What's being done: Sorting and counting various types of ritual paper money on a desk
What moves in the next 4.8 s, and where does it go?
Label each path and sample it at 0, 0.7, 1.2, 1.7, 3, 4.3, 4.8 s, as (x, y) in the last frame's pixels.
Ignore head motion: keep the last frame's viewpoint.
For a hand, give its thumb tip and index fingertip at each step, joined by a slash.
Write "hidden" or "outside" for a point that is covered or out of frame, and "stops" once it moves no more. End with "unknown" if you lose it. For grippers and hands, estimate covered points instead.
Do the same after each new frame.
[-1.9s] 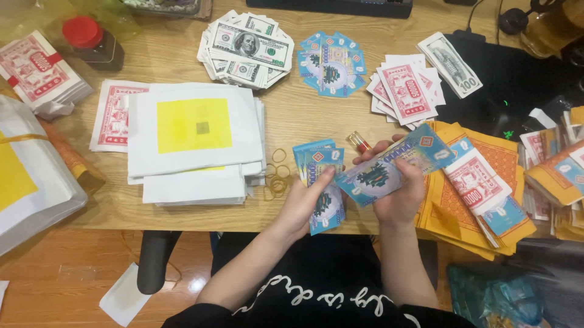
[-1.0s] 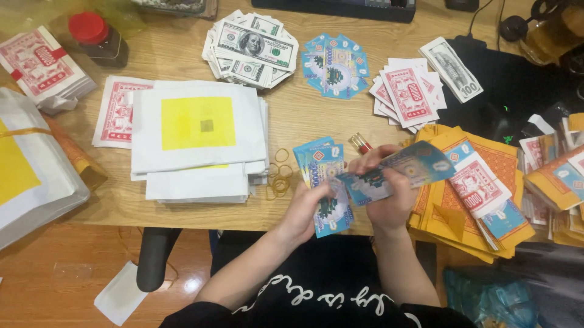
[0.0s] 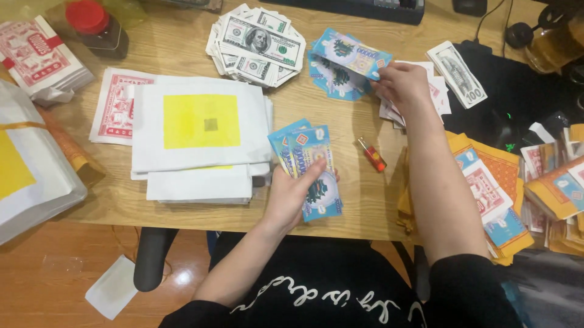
stack of blue paper money: (308, 169) (313, 171) (308, 169) (318, 184) (310, 178) (325, 183) (335, 192)
small batch of blue notes: (352, 55) (342, 61) (336, 50) (351, 54) stops
small batch of blue notes: hidden hidden hidden hidden (346, 187) (350, 197) (418, 186)
left hand: (322, 161)/(323, 155) (331, 167)/(325, 151) (331, 167)/(321, 147) (337, 175)/(332, 159) (343, 180)/(333, 163) (353, 176)/(345, 172) (357, 187)/(353, 180)
right hand: (378, 69)/(381, 69) (333, 81)/(338, 68) (338, 61)/(342, 50) (330, 187)/(338, 158) (347, 190)/(357, 174) (350, 191)/(360, 170) (411, 187)/(402, 171)

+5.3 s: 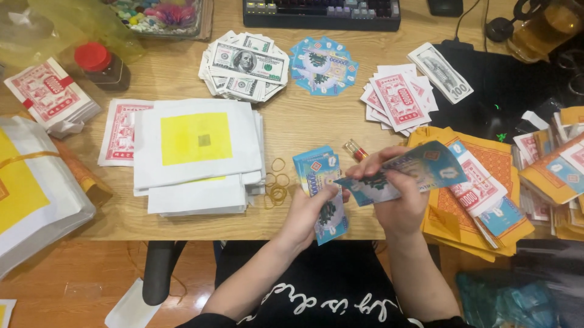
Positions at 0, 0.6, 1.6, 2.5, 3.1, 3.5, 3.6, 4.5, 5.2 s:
stack of blue paper money: (322, 193) (321, 189) (302, 179) (313, 190) (301, 185) (309, 188) (310, 187) (310, 191) (306, 184)
small batch of blue notes: (400, 173) (386, 165) (331, 65) (326, 64) stops
small batch of blue notes: hidden hidden hidden (337, 180) (335, 190) (341, 190) (348, 186) (340, 196) (351, 177)
left hand: (340, 187)/(338, 180) (342, 192)/(334, 170) (315, 169)/(309, 157) (331, 173)/(328, 170) (330, 179)/(319, 168) (333, 179)/(325, 171) (331, 178)/(326, 171) (342, 187)/(333, 173) (322, 167)/(324, 165)
right hand: (385, 175)/(379, 154) (378, 159)/(364, 146) (351, 57)/(361, 53) (334, 185)/(342, 164) (329, 187)/(331, 179) (333, 186)/(336, 177) (340, 182)/(344, 175) (334, 197)/(337, 181) (349, 176)/(351, 164)

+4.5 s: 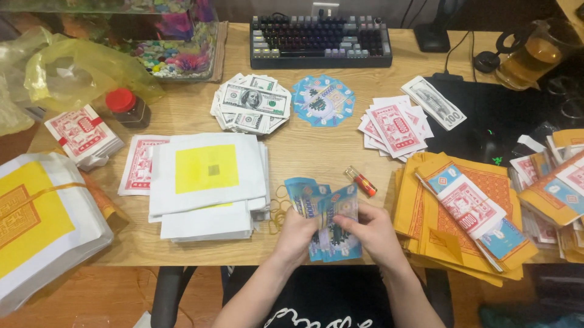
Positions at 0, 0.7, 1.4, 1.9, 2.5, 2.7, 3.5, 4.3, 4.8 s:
stack of blue paper money: (310, 214) (306, 208) (307, 210) (295, 203) (294, 200) (288, 203) (301, 209) (302, 212) (306, 213)
small batch of blue notes: (339, 219) (350, 200) (345, 209) (328, 95) (321, 101) stops
small batch of blue notes: hidden hidden hidden hidden hidden hidden (337, 222) (337, 221) (371, 207)
left hand: (340, 210)/(332, 197) (320, 191)/(322, 190) (334, 203)/(323, 191) (305, 186)/(308, 181) (304, 184)/(303, 181) (298, 182)/(296, 177) (319, 204)/(314, 189) (331, 212)/(328, 200) (324, 205)/(322, 196)
right hand: (333, 220)/(336, 204) (347, 199)/(348, 188) (345, 203)/(347, 185) (343, 112)/(347, 110) (328, 97)/(334, 95) (294, 185)/(292, 165) (342, 223)/(343, 225) (331, 227)/(332, 209) (362, 205)/(369, 190)

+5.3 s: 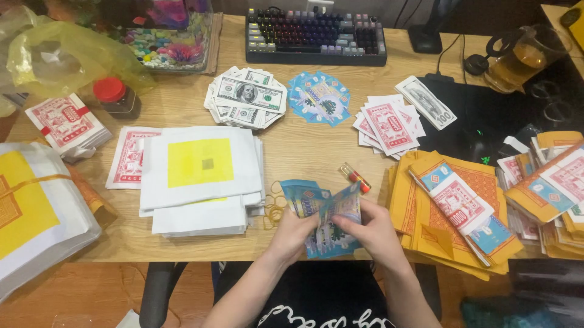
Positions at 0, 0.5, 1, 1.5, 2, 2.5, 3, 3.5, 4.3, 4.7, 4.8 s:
stack of blue paper money: (308, 214) (307, 211) (309, 214) (314, 216) (328, 225) (319, 221) (296, 201) (308, 199) (300, 204) (314, 213) (311, 213)
small batch of blue notes: (339, 219) (355, 211) (347, 214) (381, 214) (380, 222) (373, 202) (347, 110) (324, 93) (319, 96) stops
left hand: (333, 210)/(328, 193) (323, 194)/(325, 190) (335, 201)/(331, 197) (333, 204)/(332, 197) (345, 219)/(346, 206) (339, 221)/(338, 198) (307, 187)/(310, 182) (318, 188)/(325, 183) (319, 196)/(313, 188) (318, 197)/(326, 185) (316, 198)/(326, 186)
right hand: (329, 223)/(334, 204) (347, 207)/(352, 195) (339, 207)/(340, 196) (380, 207)/(354, 194) (365, 216)/(361, 206) (365, 197)/(362, 185) (372, 96)/(369, 93) (343, 81)/(347, 82) (323, 188)/(317, 170) (326, 210)/(325, 183) (333, 206)/(332, 187)

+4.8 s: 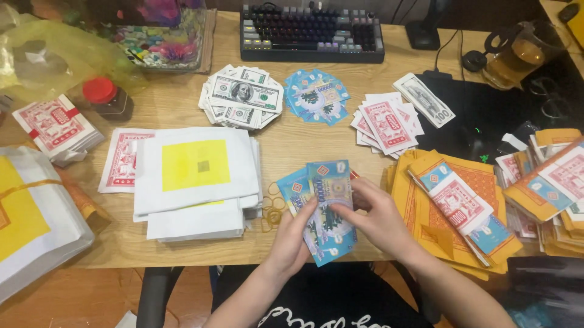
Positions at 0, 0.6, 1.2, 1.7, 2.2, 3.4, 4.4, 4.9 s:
stack of blue paper money: (310, 216) (304, 213) (311, 220) (311, 216) (309, 222) (321, 224) (325, 228) (326, 228)
small batch of blue notes: (330, 200) (349, 241) (345, 222) (363, 215) (342, 229) (395, 213) (383, 214) (377, 217)
left hand: (316, 201)/(325, 188) (321, 210)/(319, 195) (331, 213)/(337, 205) (325, 206)/(329, 203) (335, 219)/(334, 208) (333, 211)/(343, 208) (345, 225)/(346, 206) (349, 220)/(354, 200)
right hand: (333, 209)/(332, 189) (350, 228)/(362, 230) (349, 214)/(347, 206) (368, 219)/(371, 194) (342, 227)/(338, 213) (390, 206)/(382, 194) (366, 223)/(359, 197) (356, 224)/(348, 201)

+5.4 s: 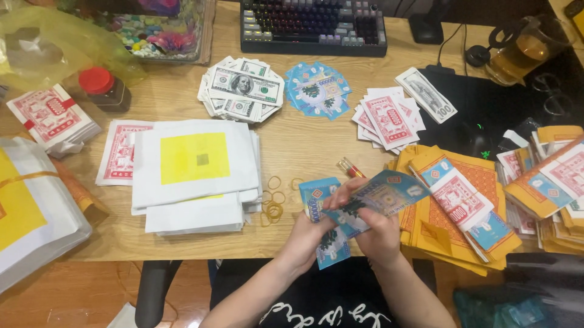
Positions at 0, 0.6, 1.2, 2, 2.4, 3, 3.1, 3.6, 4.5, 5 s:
stack of blue paper money: (325, 222) (300, 208) (308, 204) (293, 200) (302, 207) (308, 214) (309, 210) (307, 213) (312, 216) (325, 225)
small batch of blue notes: (379, 202) (332, 179) (326, 82) (318, 89) stops
small batch of blue notes: hidden hidden hidden hidden (336, 199) (344, 216) (354, 207) (351, 216) (348, 213) (384, 195)
left hand: (345, 217)/(344, 197) (320, 193)/(313, 182) (317, 186)/(322, 186) (310, 185)/(302, 175) (313, 187)/(316, 182) (331, 204)/(328, 193) (322, 200)/(327, 196) (326, 201)/(325, 194) (331, 191)/(336, 194) (350, 212)/(343, 203)
right hand: (361, 210)/(348, 190) (330, 179)/(333, 159) (332, 85)/(335, 74) (322, 149)/(318, 144) (328, 195)/(331, 182) (335, 207)/(337, 202) (350, 198)/(349, 196) (341, 217)/(349, 188) (333, 204)/(341, 192) (381, 186)/(359, 179)

